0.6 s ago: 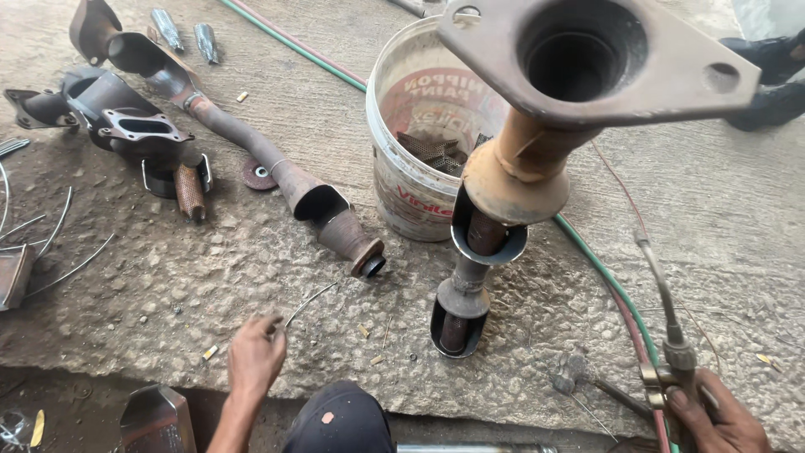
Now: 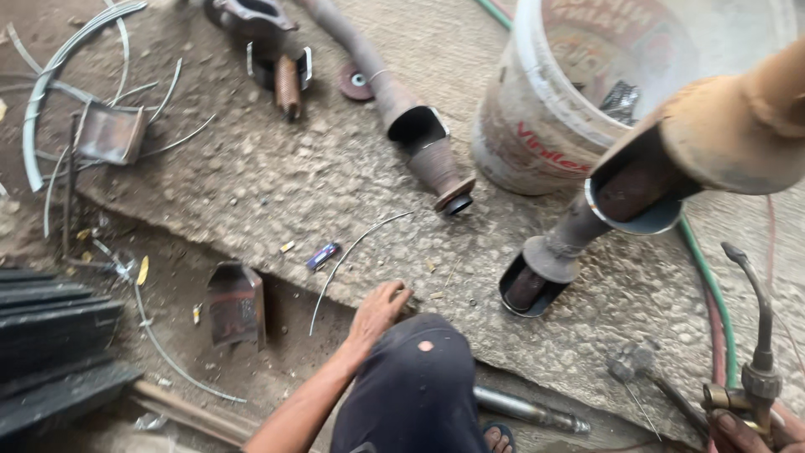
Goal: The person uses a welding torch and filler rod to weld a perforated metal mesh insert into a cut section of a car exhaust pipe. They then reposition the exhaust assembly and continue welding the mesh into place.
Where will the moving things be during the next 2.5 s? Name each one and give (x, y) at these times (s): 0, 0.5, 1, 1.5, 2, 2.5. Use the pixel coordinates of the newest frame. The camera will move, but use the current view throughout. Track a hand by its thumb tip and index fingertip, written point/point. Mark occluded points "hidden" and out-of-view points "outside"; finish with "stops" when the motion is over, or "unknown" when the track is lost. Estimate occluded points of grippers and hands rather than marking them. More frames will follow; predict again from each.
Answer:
gas welding torch: (760, 377) (698, 393) (638, 400) (640, 408) (642, 408) (630, 401)
small purple lighter: (322, 255) (333, 253) (497, 242) (573, 294) (563, 295) (556, 301)
left hand: (397, 312)/(408, 289) (318, 263)/(323, 251) (493, 238)/(512, 229) (579, 276)/(591, 274) (550, 260)/(579, 297) (556, 263)/(580, 304)
right hand: (718, 415)/(714, 395) (670, 435)/(658, 403) (620, 439)/(614, 406) (623, 441)/(627, 434) (622, 439)/(621, 419) (616, 434)/(614, 405)

